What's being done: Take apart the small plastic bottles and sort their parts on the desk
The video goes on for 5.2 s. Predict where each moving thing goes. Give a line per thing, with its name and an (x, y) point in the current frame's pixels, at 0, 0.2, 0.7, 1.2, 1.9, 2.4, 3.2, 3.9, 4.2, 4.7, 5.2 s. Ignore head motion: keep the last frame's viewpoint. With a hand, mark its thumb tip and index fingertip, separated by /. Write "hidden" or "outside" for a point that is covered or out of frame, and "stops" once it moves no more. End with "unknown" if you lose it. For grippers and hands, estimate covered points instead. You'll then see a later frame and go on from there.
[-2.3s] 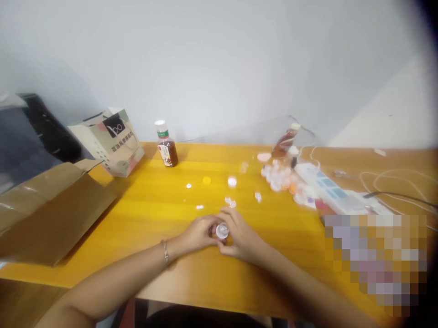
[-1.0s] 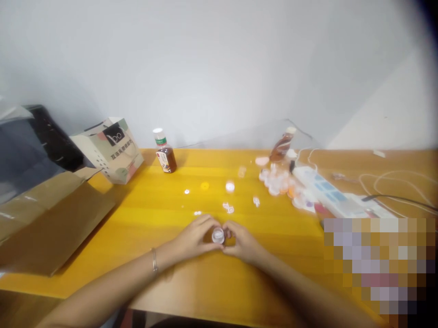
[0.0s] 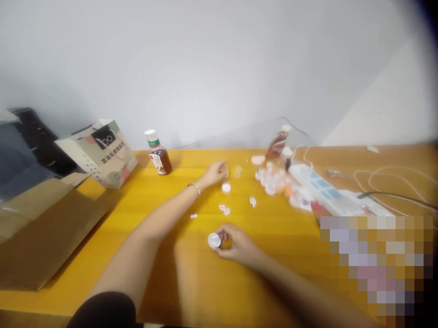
round white plastic housing: (214, 241) (214, 240) (215, 240) (216, 241) (214, 244) (214, 249) stops
small white plastic core: hidden hidden hidden (215, 239) (211, 230) (211, 231) (215, 223) (217, 229) (218, 229) (213, 220) (212, 221)
left hand: (225, 173)/(227, 162) (229, 174)/(231, 163) (221, 206)/(223, 205) (214, 242)/(218, 242) (212, 234)/(213, 229) (217, 241)/(212, 232) (213, 229)/(219, 217) (211, 235)/(219, 226) (213, 235)/(220, 227) (213, 225)/(216, 216) (213, 225)/(216, 223)
right hand: (217, 247)/(217, 239) (218, 247)/(218, 239) (218, 247)/(217, 238) (218, 246)/(218, 241) (218, 249)/(219, 243) (217, 233)/(214, 235) (219, 219)/(217, 217) (216, 228)/(214, 228) (218, 225)/(218, 228) (219, 227)/(218, 222) (222, 228)/(220, 229)

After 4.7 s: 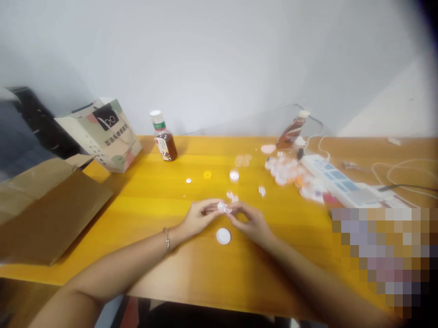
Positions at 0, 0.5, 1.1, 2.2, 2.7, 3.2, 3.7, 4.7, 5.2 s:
small white plastic core: (222, 207) (221, 208) (217, 201) (224, 210) (227, 215) (226, 213) (225, 216) (221, 209) (224, 212)
small white plastic ring: hidden hidden hidden hidden hidden (229, 213) (228, 216) (237, 202) (236, 204)
left hand: (222, 212)/(225, 204) (223, 212)/(224, 211) (216, 204)/(221, 194) (223, 212)/(224, 216) (226, 214)/(227, 223) (226, 214)/(227, 222) (226, 215)/(228, 223) (223, 208)/(224, 215) (224, 212)/(226, 216)
right hand: (229, 214)/(227, 210) (232, 215)/(229, 217) (233, 204)/(230, 206) (228, 213)/(226, 213) (229, 212)/(234, 218) (230, 210)/(229, 212) (228, 213)/(230, 216) (237, 199)/(240, 201) (224, 218)/(223, 214)

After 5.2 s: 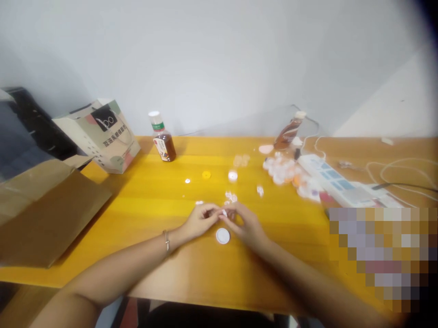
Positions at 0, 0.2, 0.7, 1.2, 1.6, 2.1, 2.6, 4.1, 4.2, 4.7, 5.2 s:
round white plastic housing: (222, 236) (222, 236) (222, 236) (222, 236) (225, 232) (244, 191) (243, 176) stops
small white plastic core: (223, 212) (236, 200) (270, 193) stops
tiny white plastic gear: hidden hidden hidden hidden hidden (221, 234) (220, 235) hidden hidden hidden (201, 201)
left hand: (223, 212)/(225, 216) (223, 212)/(226, 213) (223, 247)/(228, 223) (224, 250)/(226, 233) (226, 248)/(222, 230) (225, 245)/(227, 230) (225, 245)/(227, 230) (220, 233)/(218, 233) (220, 232)/(217, 232) (210, 211)/(209, 211) (201, 202)/(201, 202)
right hand: (223, 217)/(223, 213) (239, 200)/(237, 199) (272, 190)/(270, 193) (240, 217)/(244, 211) (226, 242)/(224, 233) (244, 196)/(244, 188) (245, 179)/(245, 170) (227, 237)/(227, 232) stops

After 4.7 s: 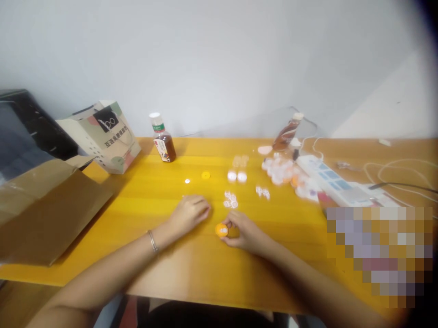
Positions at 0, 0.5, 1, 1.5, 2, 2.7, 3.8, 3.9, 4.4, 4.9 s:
tiny white plastic gear: (225, 231) (225, 230) (224, 230) hidden hidden (200, 203) hidden hidden hidden hidden
left hand: (209, 210)/(209, 211) (200, 201)/(201, 202) (218, 226)/(221, 222) (226, 232)/(225, 228) (224, 229)/(225, 229) (197, 204)/(197, 206) (215, 229)/(218, 228) (215, 229)/(218, 228) (219, 230)/(219, 228) (218, 224)/(216, 223)

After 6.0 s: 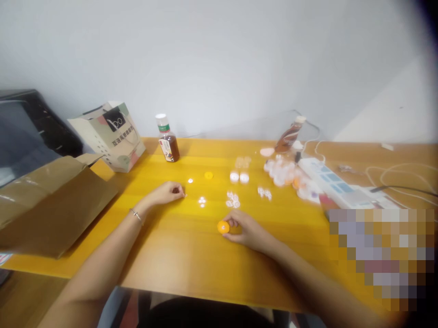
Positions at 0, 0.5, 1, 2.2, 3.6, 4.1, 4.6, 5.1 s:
orange plastic disc: (223, 227) (226, 224) (209, 187) (200, 175) stops
small white plastic disc: hidden hidden (223, 228) (223, 228) (187, 185) stops
left hand: (185, 195)/(181, 197) (217, 225)/(221, 222) (203, 193)/(207, 194) (201, 190)/(202, 187) (186, 184)/(187, 186) (190, 184)/(191, 182) (225, 236)/(221, 223) (226, 234)/(219, 226)
right hand: (226, 233)/(226, 227) (228, 231)/(226, 223) (229, 223)/(226, 210) (231, 219)/(227, 215) unknown

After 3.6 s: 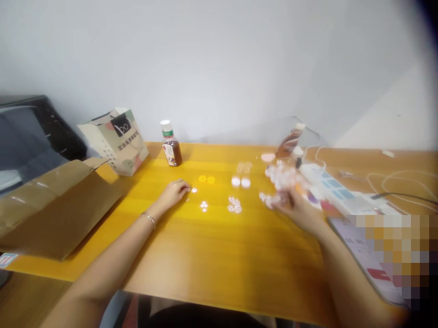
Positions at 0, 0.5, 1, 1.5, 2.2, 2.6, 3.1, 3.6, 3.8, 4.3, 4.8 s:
left hand: (188, 188)/(189, 190) (192, 188)/(193, 186) (227, 241)/(223, 228) (228, 239)/(221, 230) (229, 245)/(222, 234) (230, 249)/(225, 233) (225, 242)/(222, 234) stops

